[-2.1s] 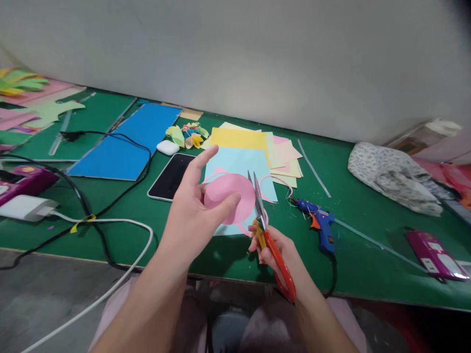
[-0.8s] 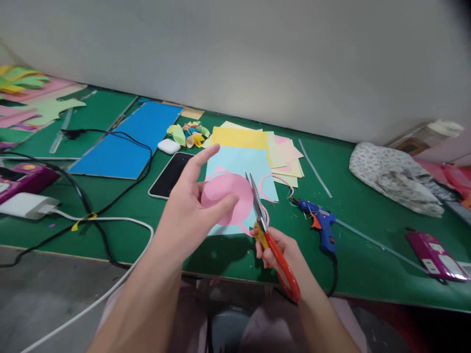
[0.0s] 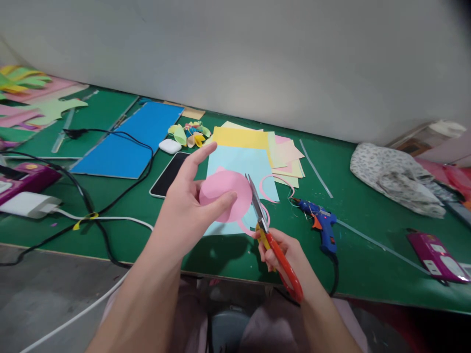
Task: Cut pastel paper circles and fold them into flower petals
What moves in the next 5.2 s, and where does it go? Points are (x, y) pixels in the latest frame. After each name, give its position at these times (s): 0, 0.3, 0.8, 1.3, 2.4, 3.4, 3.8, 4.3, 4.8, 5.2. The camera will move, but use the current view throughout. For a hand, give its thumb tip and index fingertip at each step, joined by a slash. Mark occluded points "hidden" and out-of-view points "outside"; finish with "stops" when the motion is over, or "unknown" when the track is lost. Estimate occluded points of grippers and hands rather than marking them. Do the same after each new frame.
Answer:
pink paper circle: (226, 196) (225, 194) (222, 191) (219, 188) (226, 192) (222, 188) stops
left hand: (234, 193)/(212, 146) (233, 191)/(211, 144) (232, 186)/(209, 143) (231, 183)/(202, 140) (233, 191)/(212, 146) (231, 186)/(207, 143) (232, 187)/(209, 144) (233, 190)/(213, 146) (232, 189)/(211, 145) (232, 187)/(209, 144)

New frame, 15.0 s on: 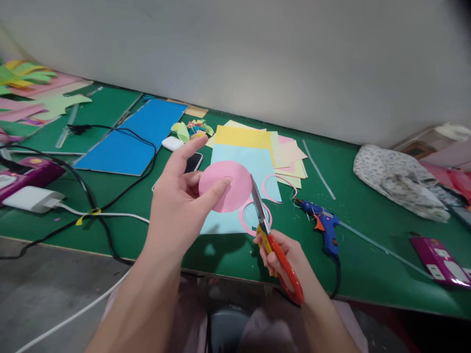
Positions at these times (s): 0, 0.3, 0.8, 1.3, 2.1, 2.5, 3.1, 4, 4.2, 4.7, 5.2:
pink paper circle: (225, 186) (223, 185) (228, 191) (231, 195) (229, 192) (228, 191) (225, 189) (230, 194) (229, 193) (226, 191) (222, 188)
left hand: (230, 182)/(206, 139) (226, 180)/(201, 136) (235, 183)/(212, 142) (236, 190)/(220, 147) (235, 186)/(214, 143) (235, 186)/(213, 142) (231, 182)/(208, 140) (236, 186)/(218, 146) (235, 185)/(216, 145) (235, 183)/(211, 140) (233, 178)/(205, 140)

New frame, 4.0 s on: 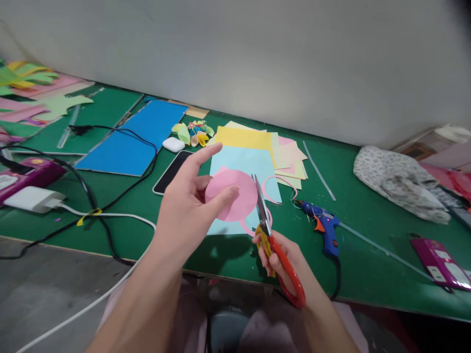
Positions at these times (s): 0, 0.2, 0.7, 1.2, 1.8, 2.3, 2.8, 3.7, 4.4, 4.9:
red and yellow handled scissors: (266, 229) (266, 230) (266, 230) (264, 230) (288, 218) (290, 212) (306, 211) (278, 230) (303, 218) (300, 218)
pink paper circle: (231, 195) (230, 194) (227, 193) (223, 189) (234, 175) (238, 170) (256, 201) (243, 200) (263, 242) (253, 214)
left hand: (237, 187)/(219, 148) (236, 186)/(217, 146) (237, 184)/(212, 142) (234, 179)/(206, 141) (235, 177)/(223, 160) (242, 183)/(238, 166) (263, 212)/(257, 205) (246, 201)/(239, 207) (262, 246)/(270, 200) (255, 214)/(254, 198)
right hand: (271, 252)/(254, 245) (271, 253)/(255, 247) (271, 257)/(256, 248) (271, 255)/(254, 246) (277, 226)/(278, 226) (291, 222)/(295, 213) (300, 224)/(287, 209) (271, 252)/(264, 241) (282, 232)/(285, 221) (285, 226)/(284, 222)

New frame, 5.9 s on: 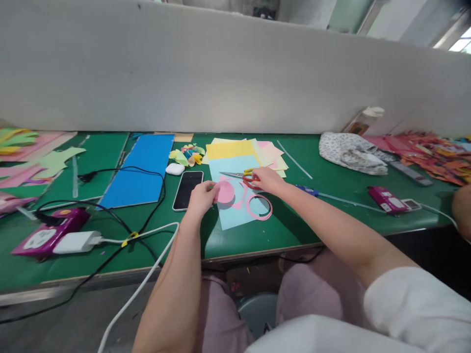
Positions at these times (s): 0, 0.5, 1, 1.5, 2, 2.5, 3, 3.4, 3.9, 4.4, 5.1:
pink paper circle: (224, 192) (232, 195) (230, 193) (241, 186) (233, 181) hidden hidden hidden hidden hidden hidden
light blue paper circle: (258, 207) (261, 207) (273, 194) (258, 182) (250, 182) (255, 184) (268, 183) (269, 184) (270, 185) (271, 186) (275, 186)
left hand: (221, 187)/(219, 186) (232, 188)/(228, 185) (227, 186)/(222, 181) (254, 173)/(252, 170) (248, 178)/(245, 173) (260, 183)/(254, 180) (270, 181)/(265, 174) (271, 182)/(268, 174) (271, 188)/(273, 178) (271, 188)/(273, 176) (271, 188)/(269, 173)
right hand: (251, 184)/(250, 179) (259, 209)/(257, 203) (266, 194)/(264, 188) (252, 172)/(252, 172) (255, 190)/(251, 186) (261, 183)/(263, 181) (273, 182)/(272, 177) (274, 184)/(275, 182) (275, 183)/(278, 187) (274, 183)/(279, 187) (287, 175)/(282, 183)

